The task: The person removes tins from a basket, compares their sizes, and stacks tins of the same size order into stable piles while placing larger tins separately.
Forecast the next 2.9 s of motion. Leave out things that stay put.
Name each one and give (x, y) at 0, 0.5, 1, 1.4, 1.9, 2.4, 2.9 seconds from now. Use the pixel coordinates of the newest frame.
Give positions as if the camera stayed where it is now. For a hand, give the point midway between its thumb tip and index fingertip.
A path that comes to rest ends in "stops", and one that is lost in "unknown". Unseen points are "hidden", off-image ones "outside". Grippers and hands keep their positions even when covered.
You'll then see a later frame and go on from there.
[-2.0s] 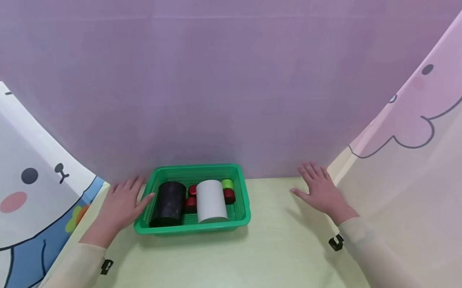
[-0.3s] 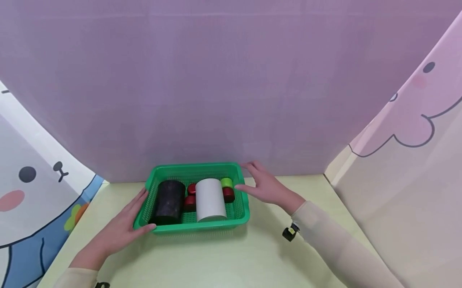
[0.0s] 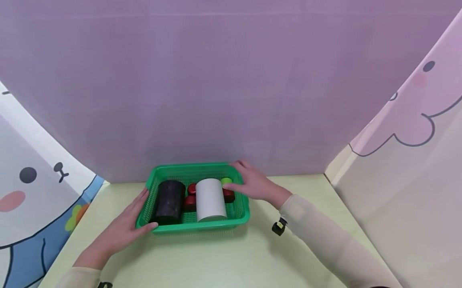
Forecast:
right hand: (225, 175) (211, 182) (206, 188) (202, 189) (201, 193) (197, 191) (195, 191)

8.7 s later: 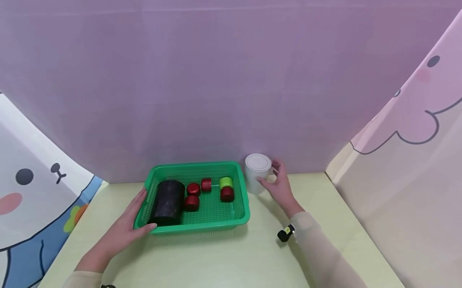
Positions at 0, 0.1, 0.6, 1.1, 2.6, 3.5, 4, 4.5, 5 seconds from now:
right hand: (264, 169) (265, 168) (251, 163) (216, 162) (171, 186) (167, 191) (167, 191) (164, 195) (164, 190)

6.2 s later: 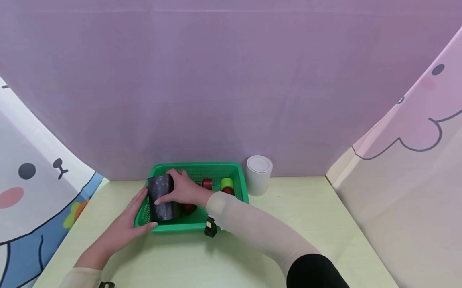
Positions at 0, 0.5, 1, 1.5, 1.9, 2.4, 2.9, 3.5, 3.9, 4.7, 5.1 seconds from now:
large black tin: (164, 198) (164, 198) (166, 195) (172, 185) (181, 182) (202, 173) (227, 171) (250, 171) (267, 173) (290, 171) (292, 171)
right hand: (158, 186) (159, 187) (161, 184) (170, 175) (182, 172) (205, 164) (231, 163) (255, 166) (274, 170) (294, 170) (297, 171)

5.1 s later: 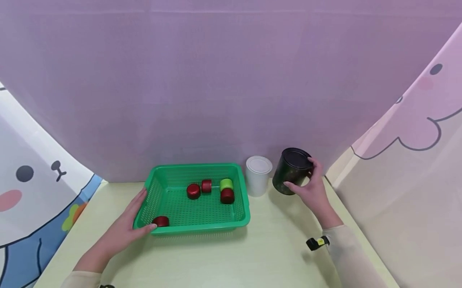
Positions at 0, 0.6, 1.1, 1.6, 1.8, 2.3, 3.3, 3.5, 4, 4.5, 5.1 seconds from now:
large black tin: (292, 171) (287, 173) (285, 176) stops
right hand: (297, 171) (291, 172) (288, 174) (287, 175) (285, 176) (284, 176) (284, 176) (285, 176) (290, 175) (291, 174) (279, 172)

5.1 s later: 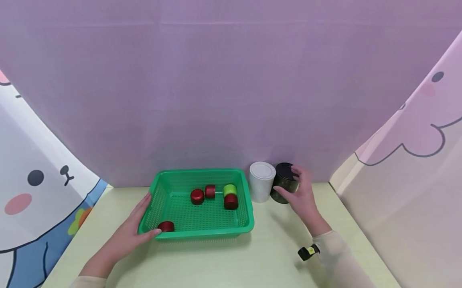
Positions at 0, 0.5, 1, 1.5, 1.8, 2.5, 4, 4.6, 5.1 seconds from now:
right hand: (282, 178) (259, 176) (229, 179) (209, 187) (196, 194) (178, 207) (167, 219) (166, 226) (165, 230)

